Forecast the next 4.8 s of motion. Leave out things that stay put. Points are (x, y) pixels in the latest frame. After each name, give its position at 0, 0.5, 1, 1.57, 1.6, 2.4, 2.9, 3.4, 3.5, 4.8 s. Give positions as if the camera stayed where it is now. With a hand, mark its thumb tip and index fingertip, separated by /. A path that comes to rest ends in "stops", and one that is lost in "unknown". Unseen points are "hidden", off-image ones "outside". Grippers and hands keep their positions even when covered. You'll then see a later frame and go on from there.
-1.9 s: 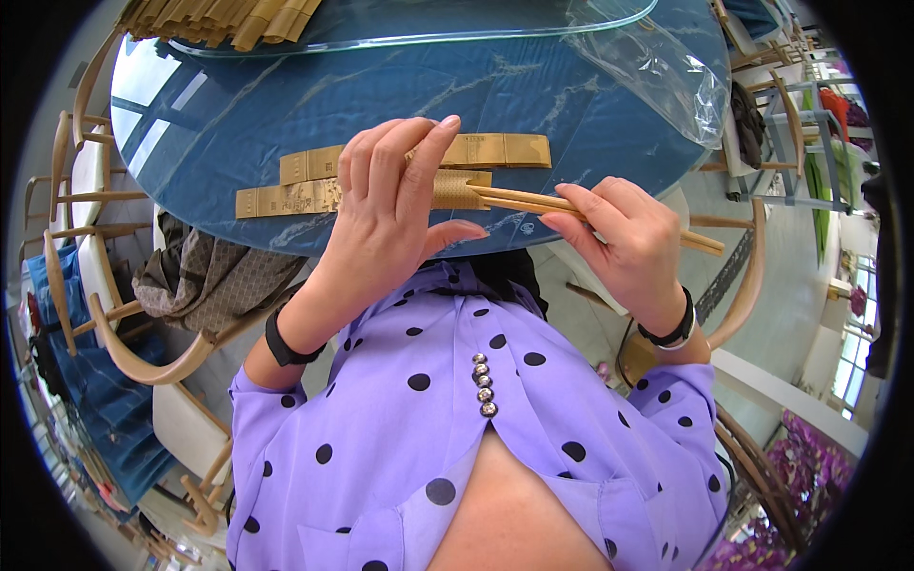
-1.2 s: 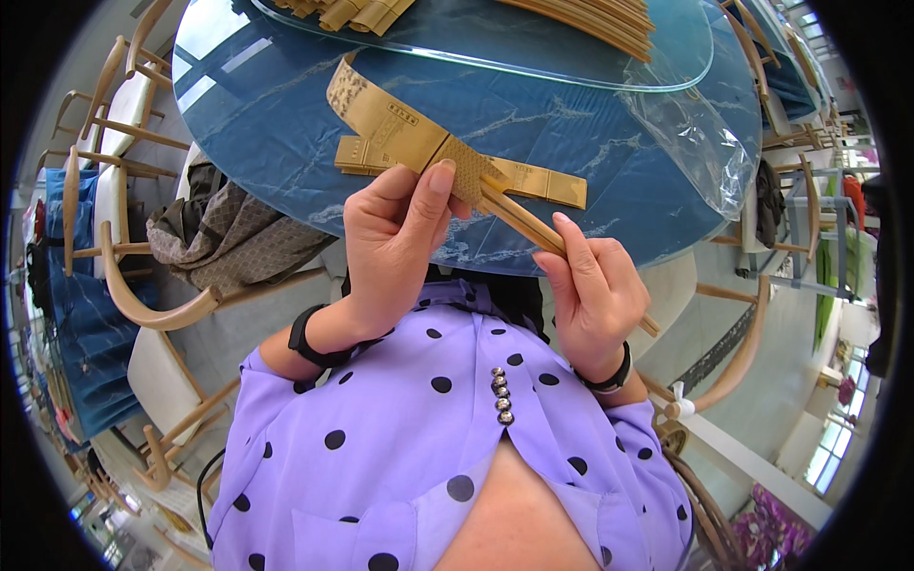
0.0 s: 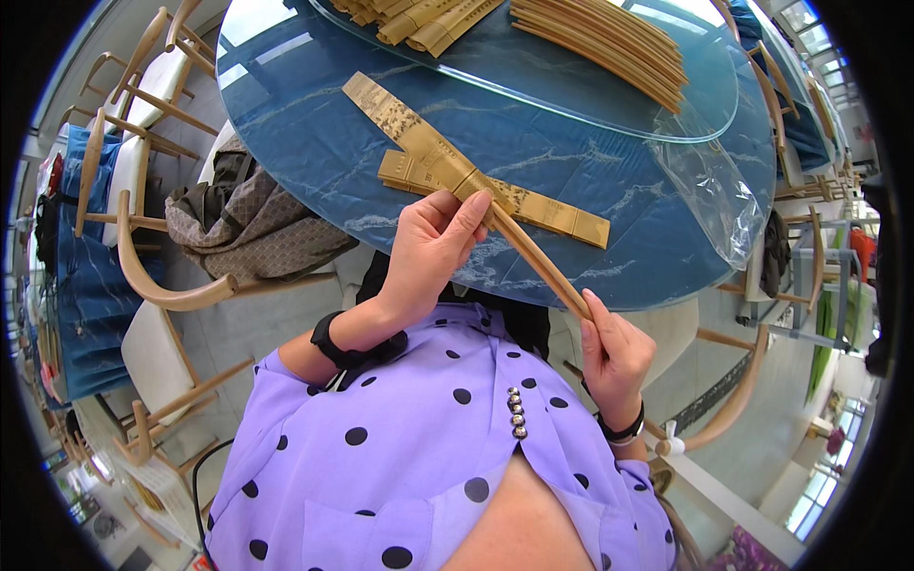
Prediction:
gold paper chopstick sleeve: (418, 138) (427, 144) (432, 153) (441, 152) (443, 153) (458, 169) (472, 188) (479, 196) (476, 191) (473, 177)
pair of wooden chopsticks: (536, 257) (526, 245) (524, 244) (546, 264) (546, 264) (567, 293) (583, 314) (587, 323) hidden hidden
left hand: (474, 188)/(484, 223) (454, 170)/(483, 173) (458, 166)/(480, 161) (461, 161)/(483, 159) (461, 163)/(484, 162) (454, 164)/(480, 162) (464, 175)/(489, 171) (445, 158)/(472, 153) (428, 145)/(457, 140) (396, 115)/(422, 110)
right hand: (580, 319)/(587, 289) (573, 310)/(580, 282) (571, 309)/(579, 282) (573, 307)/(580, 281) (572, 307)/(580, 282) (561, 304)/(584, 265) (554, 303)/(586, 259) (554, 306)/(583, 263) (564, 307)/(579, 281) (593, 275)/(589, 292)

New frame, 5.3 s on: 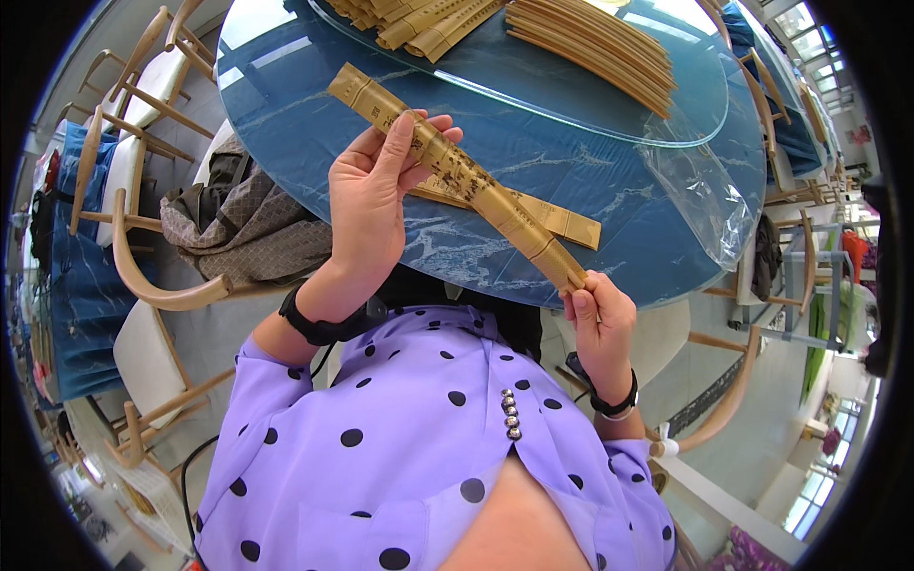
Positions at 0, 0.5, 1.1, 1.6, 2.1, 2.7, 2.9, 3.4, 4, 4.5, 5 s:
gold paper chopstick sleeve: (466, 177) (449, 179) (434, 178) (447, 197) (446, 202) (450, 187) (430, 85) outside hidden hidden hidden
pair of wooden chopsticks: hidden hidden hidden hidden hidden hidden hidden hidden hidden (582, 68) (553, 95)
left hand: (401, 120)/(428, 117) (395, 114)/(425, 110) (413, 98)/(437, 92) (437, 109)/(460, 108) (436, 113)/(459, 109) (453, 119)/(470, 110) (442, 13)/(467, 15) outside outside (375, 74)/(377, 26) (374, 184)/(378, 134)
right hand: (574, 283)/(573, 297) (542, 288)/(545, 296) (490, 325)/(511, 301) (471, 329)/(483, 303) (468, 331)/(479, 303) (467, 323)/(461, 302) (481, 316)/(501, 269) (608, 151)/(624, 145) (593, 79)/(601, 72) (590, 75)/(599, 70) (586, 115)/(591, 106)

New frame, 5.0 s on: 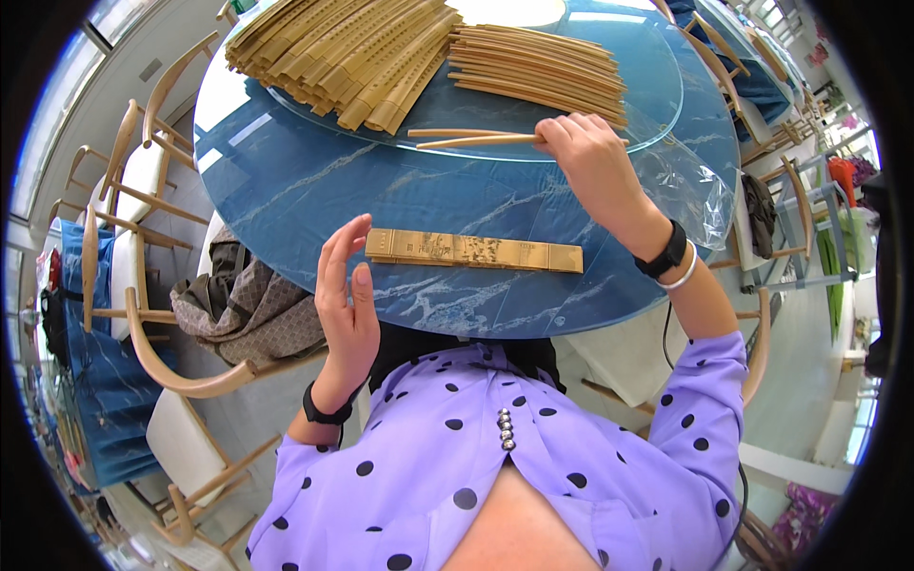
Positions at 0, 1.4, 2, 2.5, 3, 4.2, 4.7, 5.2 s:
gold paper chopstick sleeve: (474, 251) (474, 251) (488, 252) (459, 278) (455, 273) (433, 270) (465, 248) (402, 233)
pair of wooden chopsticks: (511, 138) (625, 283) (603, 255) (580, 270) (570, 278) (634, 298) (614, 286) (563, 299)
left hand: (366, 265)/(360, 218) (490, 264)/(489, 222) (473, 272)/(477, 231) (534, 317)/(543, 262) (527, 319)/(547, 274) (518, 298)/(529, 258) (499, 282)/(484, 242) (457, 256)/(474, 285)
right hand: (546, 148)/(548, 139) (605, 284)/(616, 280) (579, 263)/(572, 266) (557, 302)/(546, 291) (544, 304)/(542, 300) (602, 303)/(625, 281) (584, 295)/(604, 273) (541, 303)/(555, 277)

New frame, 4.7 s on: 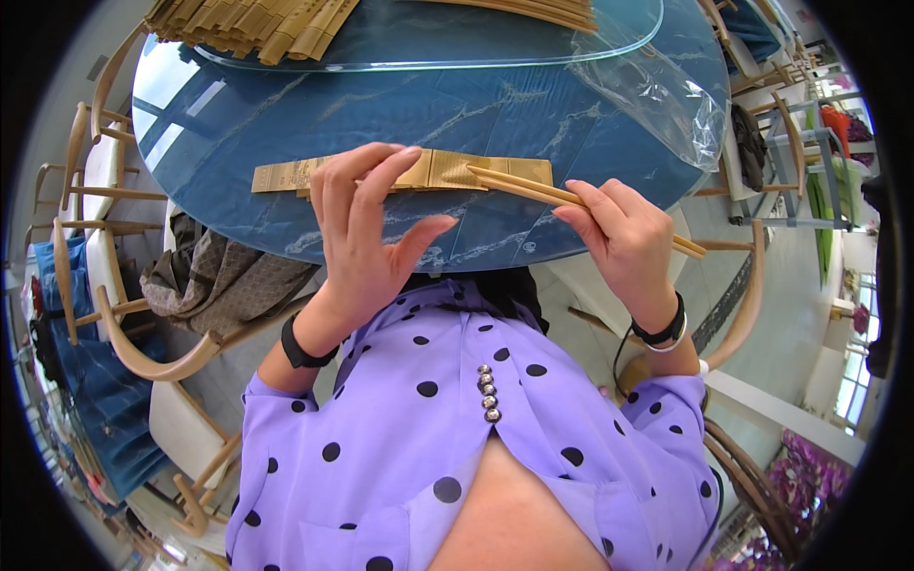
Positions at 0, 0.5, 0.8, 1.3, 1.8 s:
gold paper chopstick sleeve: (393, 171) (326, 166) (323, 159) (327, 173) (328, 174)
pair of wooden chopsticks: (588, 204) (526, 222) (518, 222) (517, 223) (500, 224)
left hand: (440, 207)/(417, 161) (392, 182)/(418, 214) (398, 179)/(431, 202) (389, 187)/(428, 194) (386, 185)/(427, 182)
right hand: (553, 216)/(575, 189) (500, 228)/(514, 196) (493, 232)/(508, 197) (490, 235)/(503, 199) (483, 237)/(495, 201)

